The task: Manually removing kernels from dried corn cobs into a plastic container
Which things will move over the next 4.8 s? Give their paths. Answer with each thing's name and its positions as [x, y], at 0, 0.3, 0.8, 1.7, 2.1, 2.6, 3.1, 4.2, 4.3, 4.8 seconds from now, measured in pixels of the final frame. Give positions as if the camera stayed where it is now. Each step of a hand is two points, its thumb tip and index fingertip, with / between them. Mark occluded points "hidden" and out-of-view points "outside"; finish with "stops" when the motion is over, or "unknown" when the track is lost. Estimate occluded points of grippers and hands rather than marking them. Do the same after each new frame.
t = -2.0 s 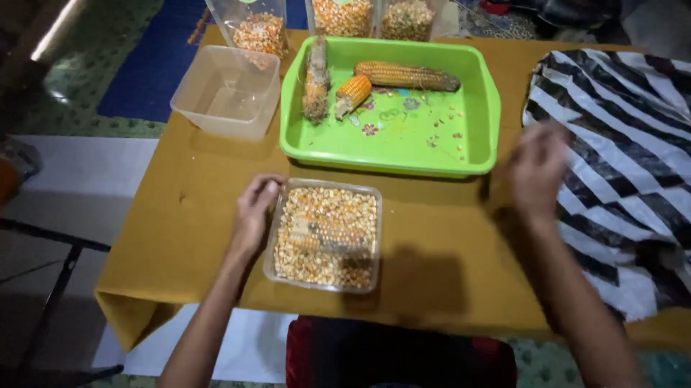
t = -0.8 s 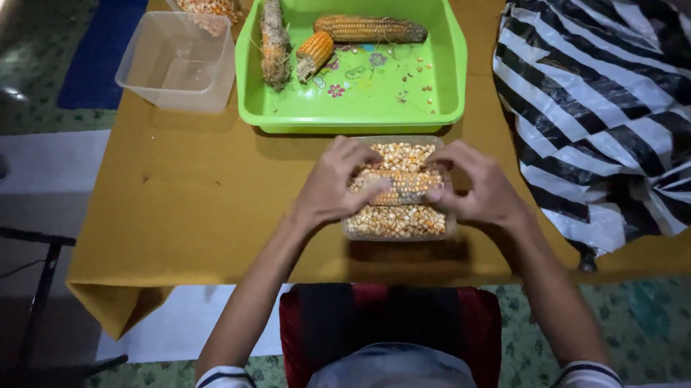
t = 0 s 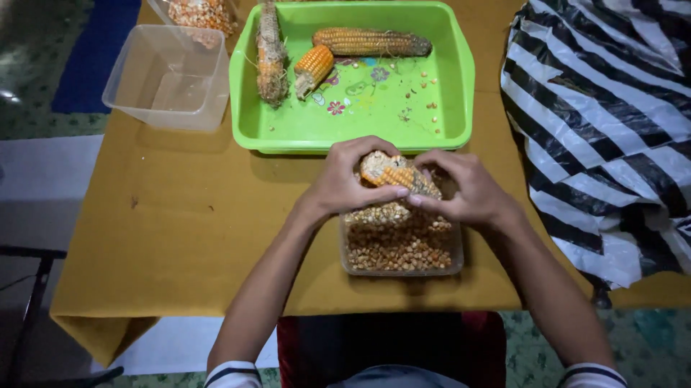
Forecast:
empty clear plastic container: [170, 78] [170, 78] [170, 78] [170, 107] [185, 202] [281, 212] [259, 203] [206, 198] stops
left hand: [403, 196]/[398, 156] [407, 194]/[402, 145] [409, 195]/[400, 148] [185, 143]/[183, 147] [206, 270]/[204, 256] [298, 270]/[308, 261] [288, 256]/[287, 248] [373, 190]/[360, 155] [402, 176]/[376, 136] [396, 157]/[399, 122]
right hand: [412, 207]/[411, 168] [394, 208]/[403, 154] [399, 205]/[402, 165] [408, 190]/[409, 157] [409, 192]/[408, 157] [406, 195]/[407, 161] [402, 198]/[405, 162] [402, 192]/[407, 154] [404, 193]/[413, 156] [435, 151]/[418, 163]

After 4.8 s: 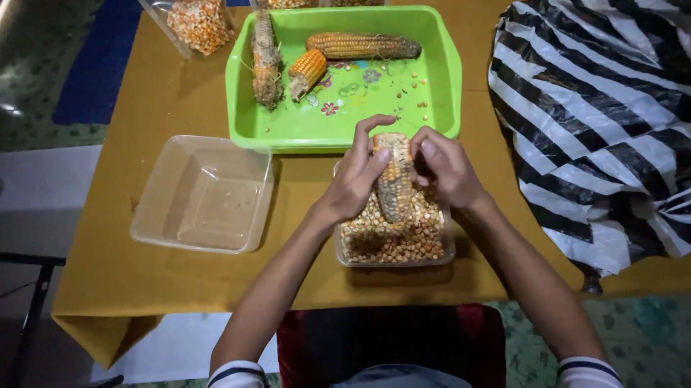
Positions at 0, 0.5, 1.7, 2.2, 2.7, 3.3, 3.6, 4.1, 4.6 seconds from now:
partly shelled corn cob: [394, 176] [386, 186] [413, 151] [390, 170] [397, 159] [396, 181] [393, 183] [392, 179] [388, 178]
left hand: [386, 148]/[389, 116] [379, 155]/[399, 129] [412, 207]/[403, 138] [405, 184]/[395, 146] [405, 194]/[382, 151] [412, 205]/[397, 169] [407, 209]/[392, 177] [410, 198]/[392, 164] [405, 196]/[393, 159]
right hand: [424, 144]/[410, 157] [403, 166]/[404, 180] [421, 156]/[427, 121] [416, 156]/[405, 134] [434, 154]/[417, 137] [421, 172]/[399, 150] [419, 181]/[393, 155] [415, 179]/[392, 148] [414, 182]/[389, 141]

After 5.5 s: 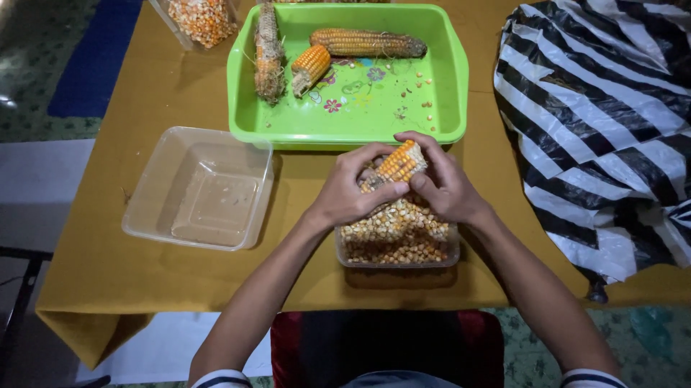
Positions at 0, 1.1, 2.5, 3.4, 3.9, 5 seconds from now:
left hand: [409, 193]/[404, 159] [409, 196]/[401, 151] [404, 181]/[396, 147] [402, 185]/[393, 144] [404, 187]/[396, 145] [411, 199]/[398, 141]
right hand: [413, 184]/[400, 139] [419, 185]/[396, 129] [416, 170]/[402, 141] [413, 180]/[402, 123] [408, 185]/[403, 128] [406, 182]/[409, 131]

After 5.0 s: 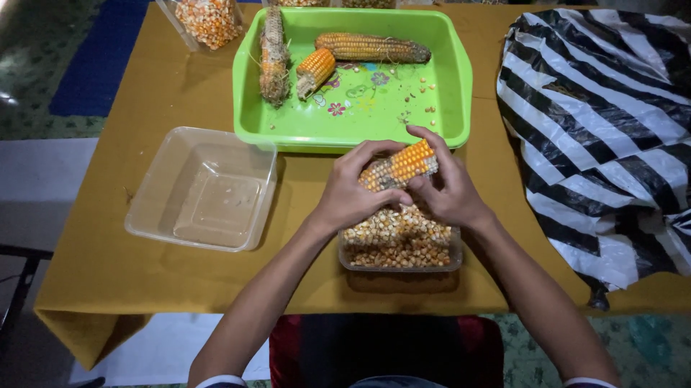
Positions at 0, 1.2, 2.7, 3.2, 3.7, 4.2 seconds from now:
partly shelled corn cob: [397, 168] [392, 165] [383, 165] [387, 149] [386, 151] [376, 164]
left hand: [415, 202]/[403, 144] [396, 177]/[382, 125] [400, 164]/[374, 121] [398, 163]/[369, 120] [396, 161]/[371, 119] [382, 160]/[375, 116]
right hand: [409, 185]/[413, 134] [406, 174]/[413, 170] [401, 164]/[410, 159] [244, 203]/[244, 207] [227, 213]/[232, 207] [405, 127]/[393, 119]

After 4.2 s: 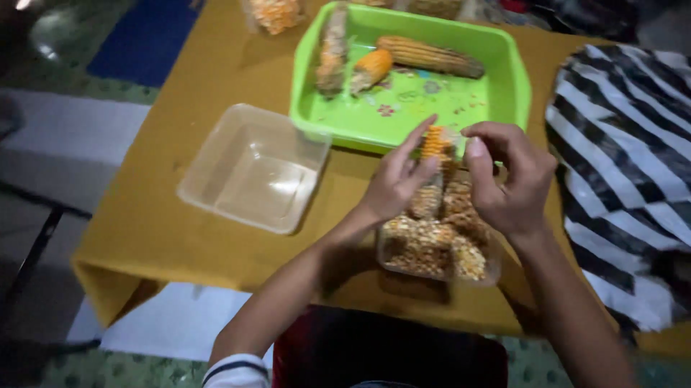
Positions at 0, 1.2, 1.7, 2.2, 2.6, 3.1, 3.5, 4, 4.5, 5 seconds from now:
partly shelled corn cob: [432, 169] [434, 171] [438, 175] [443, 173] [442, 169] [444, 170] [447, 152] [445, 164] [440, 165] [452, 159]
left hand: [441, 166]/[437, 123] [436, 134]/[455, 115] [444, 140]/[463, 119] [457, 147]/[472, 121] [461, 157]/[469, 128] [446, 144]/[463, 126] [444, 141]/[458, 117] [439, 132]/[454, 122] [463, 172]/[457, 118] [463, 194]/[453, 119]
right hand: [476, 137]/[466, 127] [466, 164]/[455, 154] [455, 173]/[450, 158] [454, 166]/[453, 167] [460, 166]/[461, 166] [488, 147]/[476, 156] [343, 182]/[342, 178] [295, 176]/[281, 171] [514, 126]/[501, 133] [460, 184]/[456, 150]

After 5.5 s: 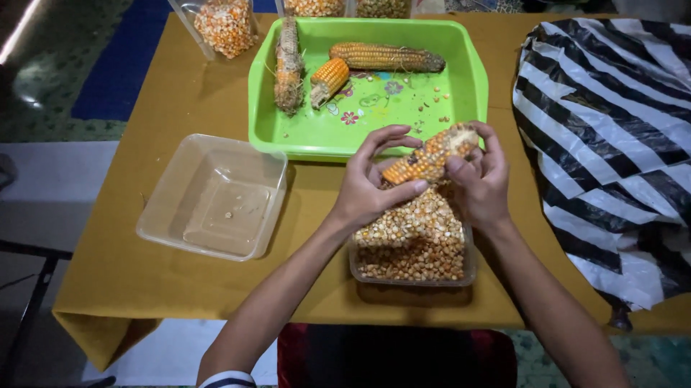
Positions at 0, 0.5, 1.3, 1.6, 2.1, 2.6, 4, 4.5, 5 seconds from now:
partly shelled corn cob: [430, 157] [405, 181] [386, 169] [391, 170] stops
left hand: [430, 193]/[406, 127] [420, 175]/[416, 146] [385, 152]/[372, 130] [404, 156]/[394, 132] [406, 158]/[396, 133] [410, 157]/[399, 134] [388, 147]/[373, 128] [377, 148]/[375, 132] [383, 154]/[382, 129]
right hand: [448, 159]/[464, 123] [421, 177]/[425, 136] [407, 214]/[404, 166] [406, 211]/[407, 166] [407, 210]/[407, 166] [409, 205]/[407, 166] [408, 205]/[407, 163] [412, 188]/[411, 163] [406, 195]/[410, 164]

